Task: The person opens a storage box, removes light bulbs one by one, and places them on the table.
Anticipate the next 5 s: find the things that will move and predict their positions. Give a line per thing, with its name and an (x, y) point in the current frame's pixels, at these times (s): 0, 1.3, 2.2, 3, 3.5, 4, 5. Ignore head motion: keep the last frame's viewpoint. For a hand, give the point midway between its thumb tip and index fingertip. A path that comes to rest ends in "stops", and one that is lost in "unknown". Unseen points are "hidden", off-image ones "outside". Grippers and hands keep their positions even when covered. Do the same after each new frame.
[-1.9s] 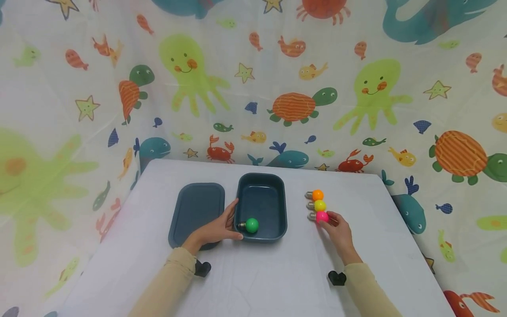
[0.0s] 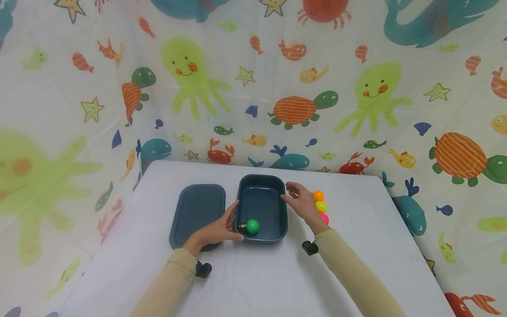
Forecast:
green light bulb: (251, 226) (251, 226) (251, 226) (251, 225) (251, 225) (251, 219) (273, 211)
right hand: (280, 189) (257, 202) (250, 215) (247, 224) (247, 225) (248, 219) (270, 210)

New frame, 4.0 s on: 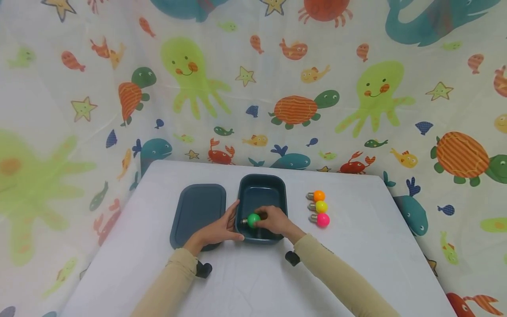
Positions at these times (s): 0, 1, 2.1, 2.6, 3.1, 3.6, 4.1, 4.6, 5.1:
green light bulb: (252, 220) (274, 212) (292, 214) (300, 216) (308, 222) (317, 231) (323, 236) (324, 238) (326, 239)
right hand: (248, 220) (271, 210) (290, 212) (298, 215) (307, 220) (316, 230) (321, 235) (323, 237) (325, 238)

